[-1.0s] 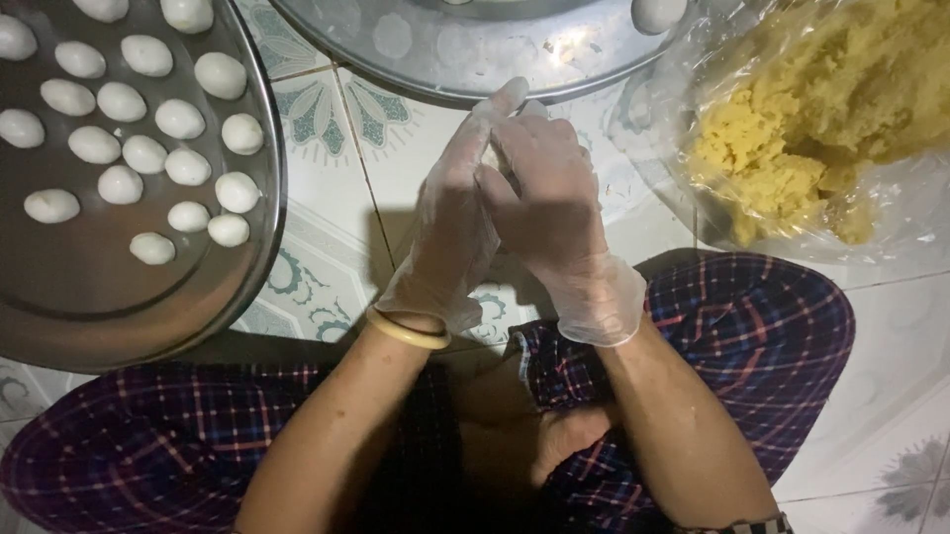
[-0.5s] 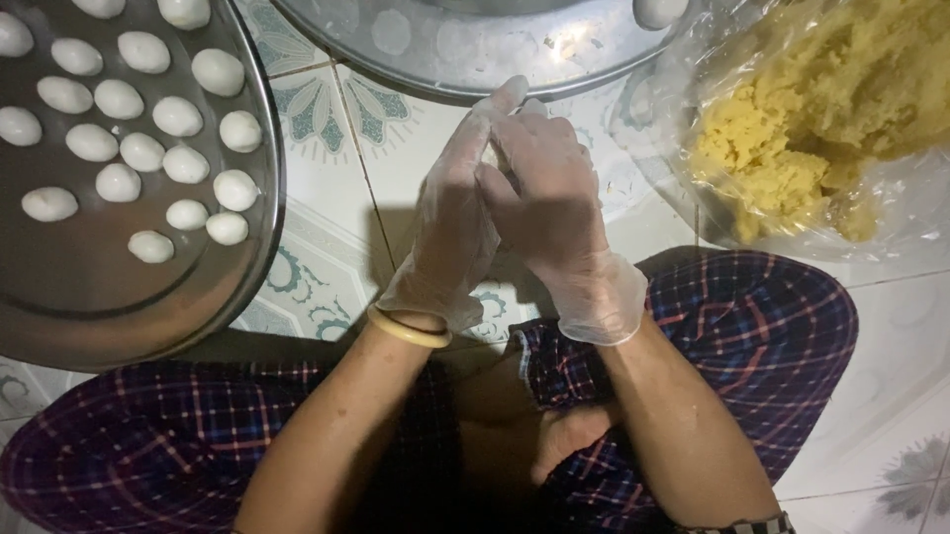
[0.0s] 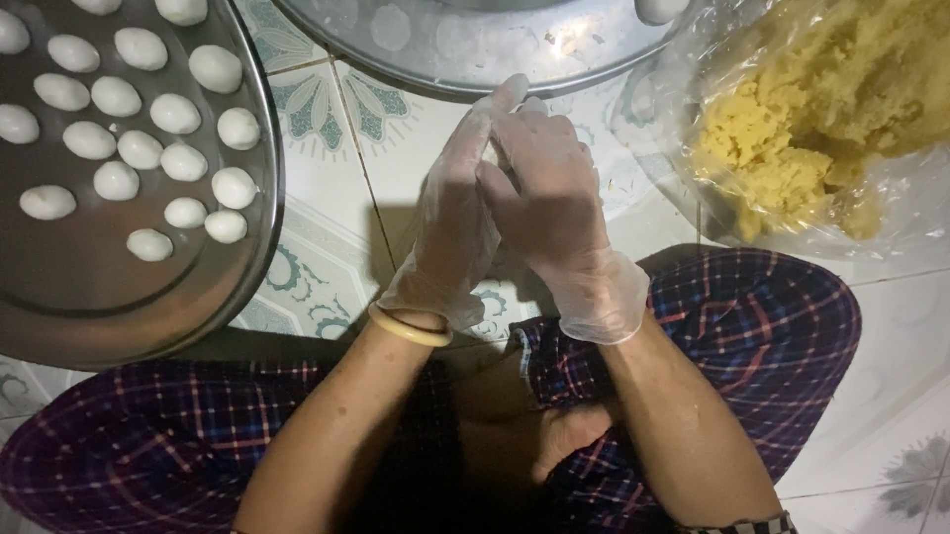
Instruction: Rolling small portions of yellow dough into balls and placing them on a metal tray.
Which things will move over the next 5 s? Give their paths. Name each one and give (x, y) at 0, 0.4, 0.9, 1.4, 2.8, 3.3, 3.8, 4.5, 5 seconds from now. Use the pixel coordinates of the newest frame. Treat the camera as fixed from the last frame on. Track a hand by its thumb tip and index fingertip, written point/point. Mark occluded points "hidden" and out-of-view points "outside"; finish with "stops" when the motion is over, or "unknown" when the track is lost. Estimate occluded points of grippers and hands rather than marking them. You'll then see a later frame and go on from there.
left hand: (487, 124)/(520, 83) (480, 124)/(518, 86) (486, 127)/(523, 86) (483, 126)/(519, 87) (484, 125)/(520, 89) (497, 138)/(517, 88) (485, 130)/(518, 88) (494, 155)/(511, 94) (487, 140)/(513, 96)
right hand: (491, 165)/(481, 117) (493, 161)/(482, 118) (493, 166)/(486, 113) (492, 164)/(485, 118) (495, 164)/(483, 123) (490, 166)/(486, 117) (491, 165)/(489, 122) (494, 166)/(487, 142) (496, 165)/(490, 135)

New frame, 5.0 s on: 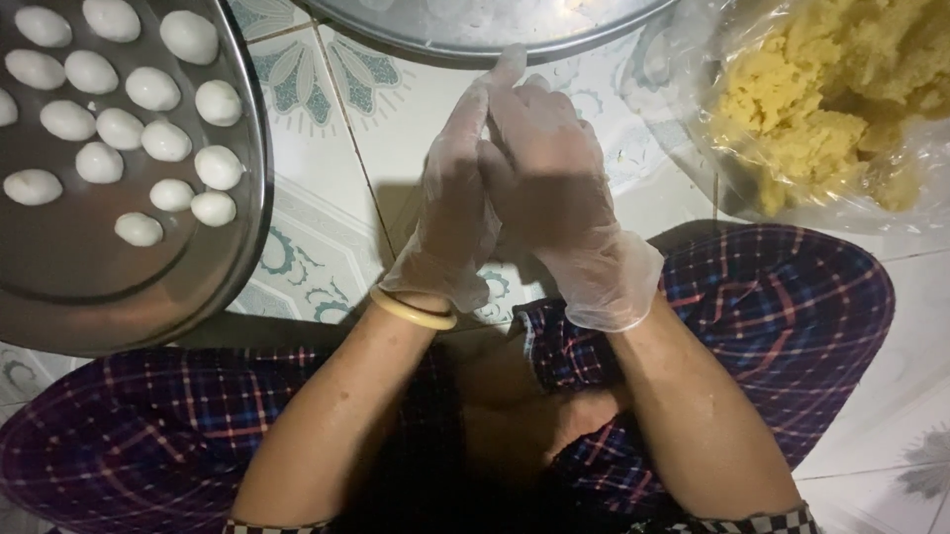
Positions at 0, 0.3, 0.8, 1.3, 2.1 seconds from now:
left hand: (480, 107)/(511, 58) (488, 119)/(513, 62) (502, 122)/(510, 63) (511, 132)/(510, 68) (483, 115)/(514, 71)
right hand: (492, 136)/(485, 102) (496, 137)/(484, 106) (497, 142)/(486, 108) (496, 142)/(487, 116) (503, 136)/(491, 125)

